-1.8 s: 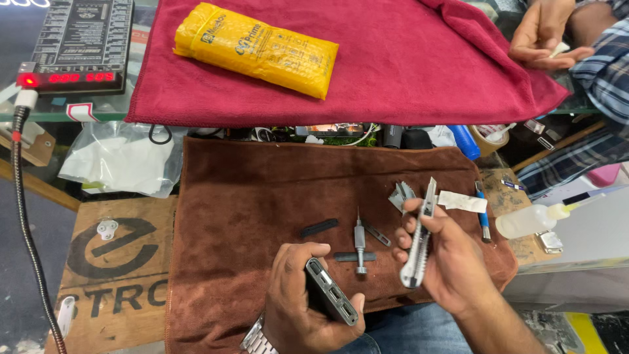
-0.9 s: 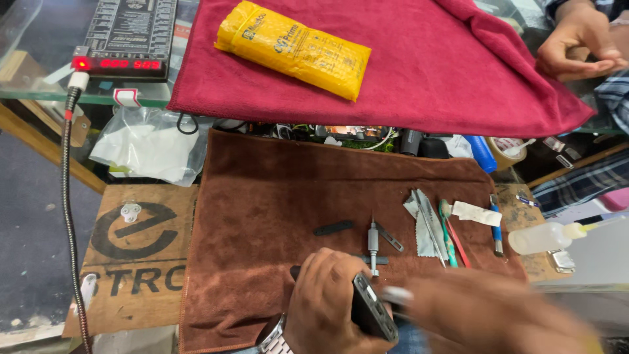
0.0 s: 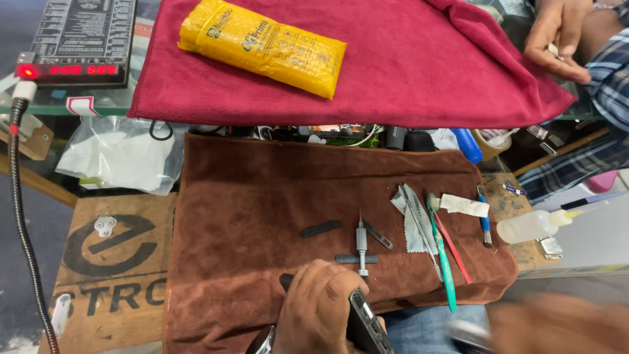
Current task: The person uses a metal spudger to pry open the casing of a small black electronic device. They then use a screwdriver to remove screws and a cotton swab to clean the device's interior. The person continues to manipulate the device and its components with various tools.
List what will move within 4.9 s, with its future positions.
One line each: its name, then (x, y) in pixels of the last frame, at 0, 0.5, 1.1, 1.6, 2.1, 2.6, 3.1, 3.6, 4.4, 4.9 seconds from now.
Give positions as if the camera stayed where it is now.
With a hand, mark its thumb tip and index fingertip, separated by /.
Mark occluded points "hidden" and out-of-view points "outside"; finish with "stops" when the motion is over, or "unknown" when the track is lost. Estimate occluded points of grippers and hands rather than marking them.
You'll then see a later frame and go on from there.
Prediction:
black power bank casing: (366, 325) (362, 321) (365, 319) (376, 325) (360, 322) (303, 289) (302, 281) (385, 298) (337, 306) (331, 310)
silver utility knife: (477, 336) (446, 332) (450, 339) (447, 321) (445, 308) (380, 263) (377, 292) (450, 281) (419, 214) (413, 225)
left hand: (380, 310)/(356, 287) (377, 323)/(353, 285) (384, 322)/(359, 277) (391, 316)/(365, 283) (372, 320)/(349, 283) (252, 226)/(280, 235) (238, 226)/(311, 223) (362, 292)/(363, 244) (387, 341)/(340, 260) (359, 350)/(351, 271)
right hand: (467, 303)/(450, 338) (459, 309)/(443, 341) (460, 316)/(443, 344) (443, 328)/(432, 345) (496, 263)/(483, 301) (383, 270)/(364, 248) (372, 317)/(363, 264) (421, 319)/(417, 289) (419, 235)/(424, 208) (411, 243)/(415, 220)

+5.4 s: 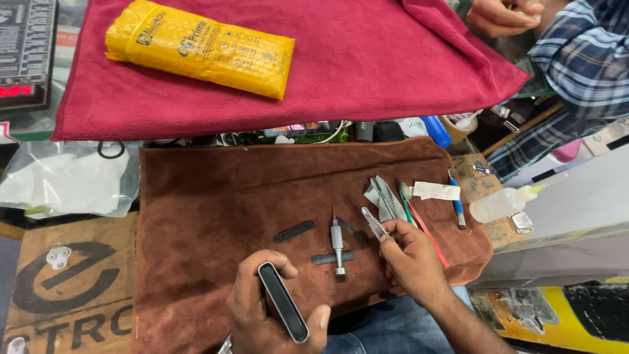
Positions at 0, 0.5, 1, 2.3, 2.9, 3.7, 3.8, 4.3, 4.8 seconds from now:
black power bank casing: (282, 302) (288, 306) (279, 291) (308, 308) (313, 310) (307, 324) (308, 329) (301, 331) (300, 329)
metal spudger: (385, 225) (385, 225) (385, 225) (420, 279) (437, 284) (428, 307) (427, 321) (410, 282) (416, 283)
left hand: (326, 304)/(283, 261) (329, 302)/(287, 259) (314, 291)/(259, 242) (338, 304)/(298, 262) (347, 303)/(305, 267) (328, 318)/(303, 278) (325, 311)/(306, 280) (330, 316)/(302, 281) (322, 321)/(303, 280)
right hand: (383, 237)/(376, 236) (389, 228)/(391, 209) (405, 230)/(405, 225) (400, 287)/(419, 265) (396, 296)/(412, 276) (377, 314)/(393, 301) (371, 326)/(387, 312) (366, 307)/(373, 295) (365, 308)/(371, 297)

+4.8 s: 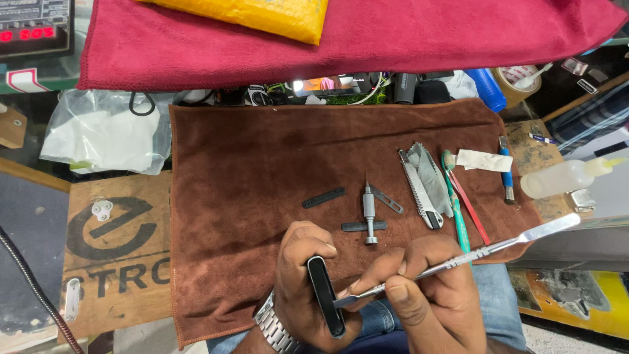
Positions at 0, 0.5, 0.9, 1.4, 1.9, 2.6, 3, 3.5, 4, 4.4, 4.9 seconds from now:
black power bank casing: (325, 296) (326, 294) (325, 298) (311, 292) (318, 269) (313, 272) (303, 282) (320, 256) (311, 256) (305, 255) (302, 257)
metal spudger: (460, 260) (468, 266) (465, 265) (357, 342) (379, 341) (536, 300) (438, 166) (419, 161) stops
black end plate with screw holes: (323, 198) (323, 198) (323, 198) (323, 198) (323, 198) (323, 198) (323, 198) (338, 195) (363, 170) (403, 173) (392, 179)
left hand: (348, 290)/(331, 246) (349, 289)/(330, 248) (350, 292)/(329, 249) (343, 282)/(314, 247) (349, 262)/(306, 227) (338, 289)/(303, 227) (316, 281)/(297, 254) (360, 264)/(309, 204) (348, 261)/(296, 203) (342, 261)/(291, 204) (341, 261)/(290, 204)
right hand: (397, 281)/(405, 270) (399, 284)/(408, 271) (404, 292)/(410, 281) (373, 350)/(352, 330) (375, 341)/outside (468, 224)/(503, 214) (436, 212)/(429, 189) (370, 212)/(365, 191) (369, 187)/(374, 179) (415, 188)/(419, 188) (360, 224)/(380, 200)

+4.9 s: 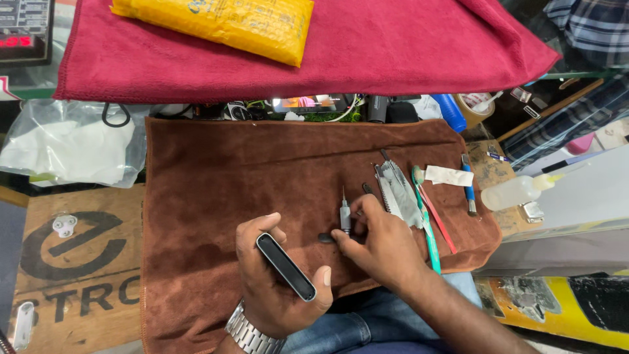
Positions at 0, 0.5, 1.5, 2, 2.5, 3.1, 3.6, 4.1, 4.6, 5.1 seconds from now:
black power bank casing: (285, 267) (285, 268) (297, 272) (317, 275) (324, 283) (322, 282) (324, 285) (328, 283) (330, 287) (324, 285)
grey precision screwdriver: (345, 217) (336, 188) (294, 206) stops
black end plate with screw holes: (369, 191) (371, 191) (374, 190) (353, 267) (325, 282) (326, 281) (330, 280) (357, 273) (338, 285) (324, 283)
left hand: (323, 271)/(274, 216) (322, 271)/(273, 217) (331, 277)/(286, 221) (342, 298)/(312, 216) (344, 301)/(325, 217) (352, 295)/(323, 219) (356, 298)/(328, 226) (349, 304)/(329, 221) (354, 305)/(334, 228) (354, 296)/(329, 228)
right hand: (339, 235)/(357, 212) (341, 205)/(343, 193) (372, 196)/(376, 192) (372, 257)/(362, 223) (331, 272)/(314, 243) (331, 290)/(318, 242) (333, 301)/(323, 245) (376, 264)/(369, 239) (348, 276)/(337, 246) (336, 307)/(316, 244)

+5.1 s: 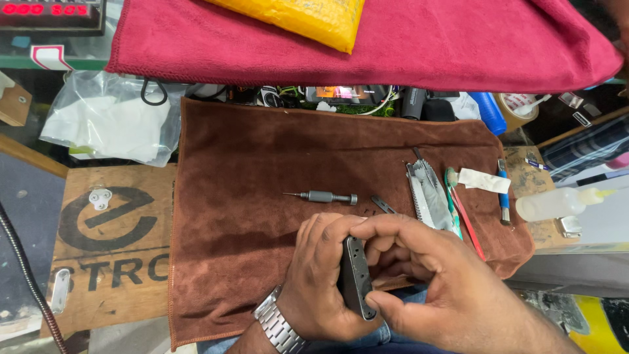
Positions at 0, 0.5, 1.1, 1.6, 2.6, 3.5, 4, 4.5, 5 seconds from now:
black end plate with screw holes: (361, 277) (372, 279) (368, 278) (371, 280) (371, 283) (373, 283) (393, 273) (377, 271) (354, 278)
left hand: (384, 293)/(366, 221) (377, 299)/(366, 220) (376, 301)/(366, 221) (376, 297)/(368, 221) (382, 304)/(368, 226) (385, 298)/(373, 228) (380, 295)/(361, 221) (365, 284)/(347, 227) (336, 271)/(349, 241)
right hand: (371, 303)/(352, 236) (384, 274)/(370, 240) (376, 283)/(364, 241) (376, 287)/(367, 246) (377, 290)/(368, 245) (375, 298)/(370, 260) (403, 270)/(398, 237) (402, 295)/(421, 275) (354, 320)/(374, 302)

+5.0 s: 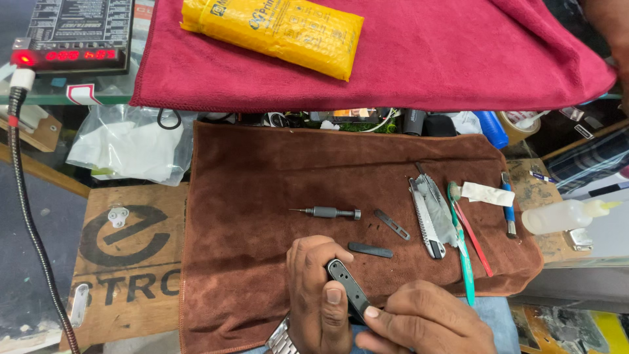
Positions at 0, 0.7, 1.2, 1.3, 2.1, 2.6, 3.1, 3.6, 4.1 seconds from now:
black power bank casing: (346, 293) (343, 296) (338, 277) (339, 278) (333, 282) (354, 273) (340, 272) stops
grey precision screwdriver: (327, 212) (327, 212) (327, 212) (327, 212) (331, 211) (401, 250) (549, 333) (465, 290) (438, 306)
black end plate with screw holes: (351, 290) (346, 294) (342, 275) (344, 276) (337, 281) (359, 273) (345, 272) stops
left hand: (332, 283)/(347, 254) (344, 284)/(341, 262) (364, 299)/(331, 236) (367, 297)/(335, 238) (345, 279)/(334, 253) (367, 265)/(352, 254) (349, 264)/(340, 253) (349, 269)/(339, 246) (343, 268)/(336, 243)
right hand: (351, 331)/(369, 313) (369, 339)/(372, 309) (369, 315)/(362, 295) (368, 313)/(365, 294) (337, 220)/(335, 205) (418, 306)/(417, 274) (449, 313)/(438, 290) (483, 294)/(454, 267) (451, 323)/(452, 290)

